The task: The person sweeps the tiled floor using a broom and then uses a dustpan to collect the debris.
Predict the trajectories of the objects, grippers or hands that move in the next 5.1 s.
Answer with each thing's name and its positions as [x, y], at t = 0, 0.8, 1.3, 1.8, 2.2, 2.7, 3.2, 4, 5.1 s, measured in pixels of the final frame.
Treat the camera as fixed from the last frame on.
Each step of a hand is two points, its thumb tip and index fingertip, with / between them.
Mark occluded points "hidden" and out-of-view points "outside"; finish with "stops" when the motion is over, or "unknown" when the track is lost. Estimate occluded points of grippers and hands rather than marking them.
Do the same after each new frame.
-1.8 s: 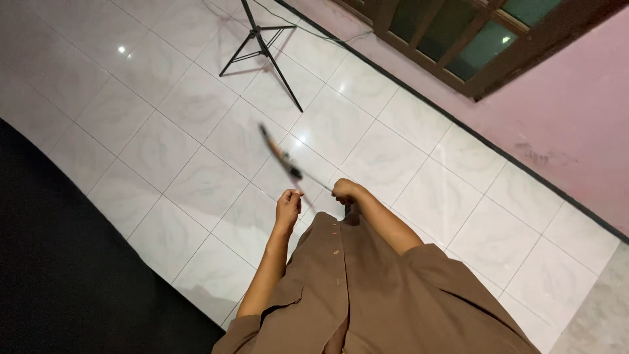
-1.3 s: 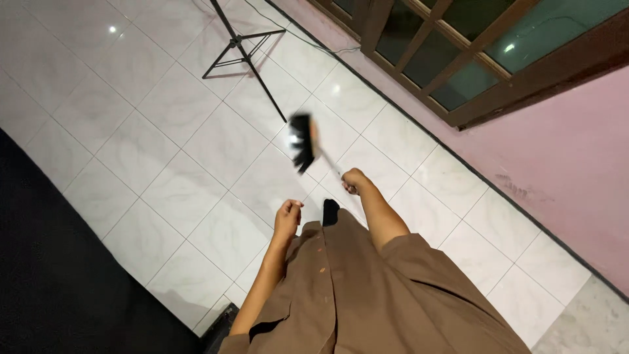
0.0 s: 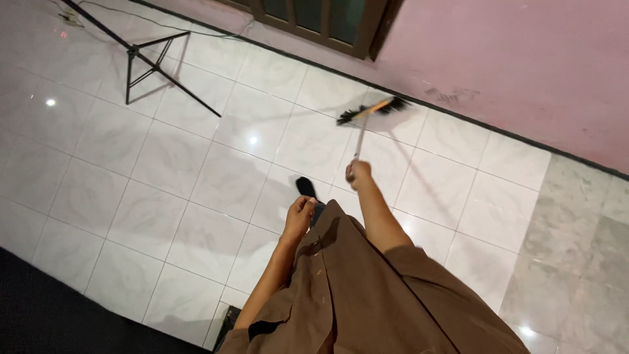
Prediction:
black-bristled broom: [369, 114] [383, 132] [323, 138] [380, 154] [401, 128] [332, 254] [434, 167] [405, 311] [460, 347]
left hand: [313, 199]/[316, 204] [356, 185]/[359, 190] [378, 179]/[380, 183] [385, 177]/[389, 181] [383, 212]/[387, 214] [386, 265]/[391, 266] [415, 262]/[419, 263] [464, 297]/[466, 294] [550, 353]/[550, 350]
right hand: [351, 160]/[350, 161] [394, 180]/[392, 183] [386, 176]/[386, 181] [425, 176]/[424, 180] [412, 196]/[412, 199] [400, 251]/[406, 256] [446, 228]/[446, 232] [465, 288]/[463, 286] [522, 320]/[534, 321]

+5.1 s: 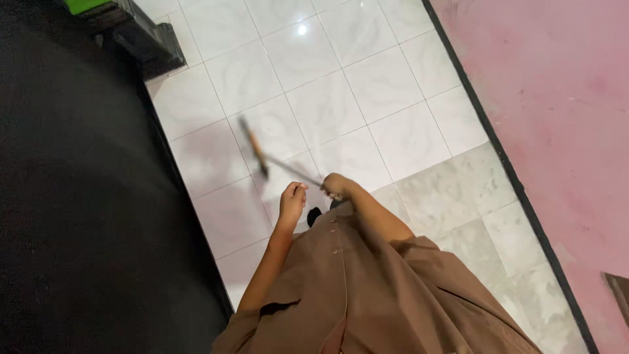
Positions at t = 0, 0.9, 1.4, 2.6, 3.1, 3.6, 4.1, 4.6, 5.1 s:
black-bristled broom: [261, 155] [428, 136] [292, 241] [333, 339] [446, 281] [416, 288] outside [466, 297] outside
left hand: [304, 187]/[308, 190] [353, 228]/[356, 232] [341, 266]/[346, 268] [399, 345]/[403, 347] outside outside outside outside outside
right hand: [320, 188]/[326, 194] [396, 210]/[394, 216] [356, 271]/[361, 277] [407, 342]/[411, 347] [478, 325]/[479, 331] outside outside outside outside

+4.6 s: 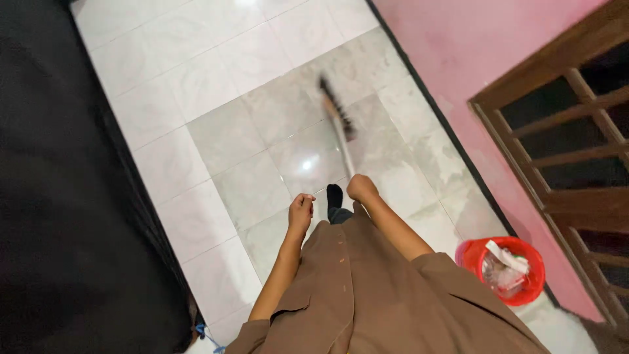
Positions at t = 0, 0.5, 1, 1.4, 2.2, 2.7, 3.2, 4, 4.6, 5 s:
black-bristled broom: [336, 116] [287, 206] [415, 146] [456, 200] [439, 164] [416, 121] [349, 149] [361, 81] [339, 89] [320, 24]
left hand: [310, 195]/[315, 200] [318, 200]/[322, 206] [365, 220]/[365, 227] [417, 238]/[413, 244] [414, 201]/[412, 207] [412, 183]/[411, 190] [389, 173]/[393, 177] [383, 153]/[387, 157] [340, 104]/[345, 110] [317, 73]/[322, 79]
right hand: [353, 188]/[355, 189] [360, 220]/[364, 225] [406, 223]/[402, 226] [442, 249]/[441, 245] [447, 219]/[444, 218] [424, 178]/[421, 169] [414, 180]/[398, 171] [403, 149]/[399, 145] [380, 109]/[381, 113] [350, 82]/[351, 86]

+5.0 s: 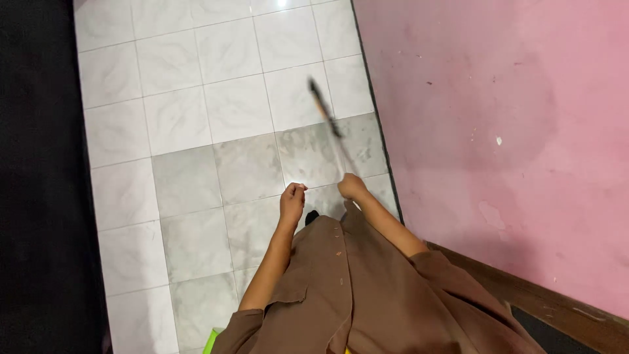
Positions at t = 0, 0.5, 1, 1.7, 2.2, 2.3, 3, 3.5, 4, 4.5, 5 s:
black-bristled broom: [325, 115] [251, 125] [312, 28] [197, 19] outside outside outside outside outside outside outside
left hand: [302, 185]/[307, 191] [275, 135]/[280, 142] [252, 71]/[257, 79] [232, 17]/[238, 25] outside outside outside outside outside outside outside
right hand: [343, 185]/[344, 186] [309, 149]/[313, 154] [311, 88]/[312, 92] [259, 50]/[263, 54] outside/[279, 3] outside outside outside outside outside outside

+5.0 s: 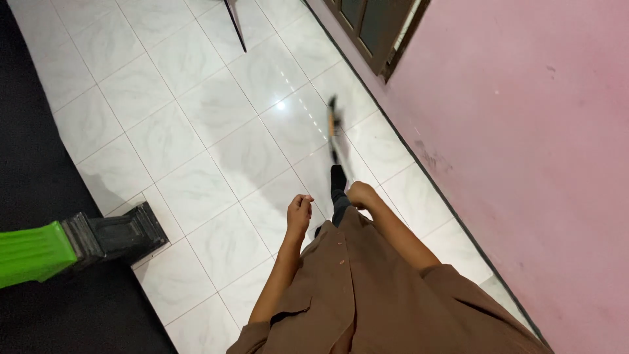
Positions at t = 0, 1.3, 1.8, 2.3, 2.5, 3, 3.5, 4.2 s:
black-bristled broom: [333, 133] [340, 83] [367, 129] [380, 155] [387, 161] [411, 187] [463, 243] [497, 284]
left hand: [308, 196]/[313, 201] [334, 150]/[337, 157] [346, 181]/[347, 188] [367, 221]/[368, 226] [380, 235]/[381, 241] [404, 255]/[405, 260] [424, 272]/[424, 276] [460, 333]/[459, 339]
right hand: [352, 195]/[354, 199] [357, 130]/[355, 132] [376, 178]/[373, 181] [383, 216]/[384, 221] [399, 223]/[399, 226] [422, 242]/[421, 253] [449, 277]/[448, 286] [475, 334]/[468, 320]

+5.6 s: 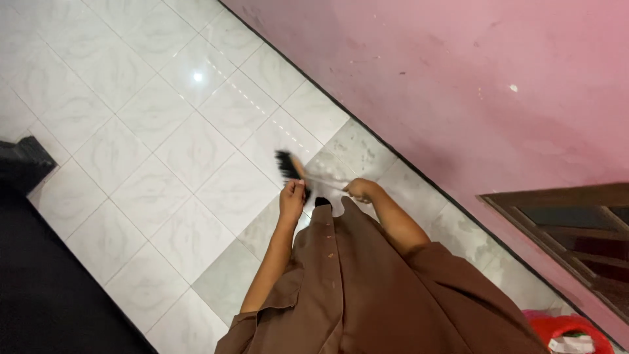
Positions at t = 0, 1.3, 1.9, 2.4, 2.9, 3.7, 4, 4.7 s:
black-bristled broom: [296, 172] [438, 229] [491, 273] [529, 300] [491, 273] [470, 259] [429, 240] [304, 220]
left hand: [303, 181]/[307, 188] [449, 325]/[453, 328] [514, 336]/[516, 343] outside outside [493, 318]/[496, 322] [453, 284]/[456, 289] [348, 226]/[355, 229]
right hand: [352, 193]/[343, 192] [491, 297]/[486, 293] [544, 337]/[532, 320] outside/[545, 348] [552, 332]/[538, 327] [520, 309]/[518, 313] [457, 270]/[457, 271] [375, 223]/[361, 218]

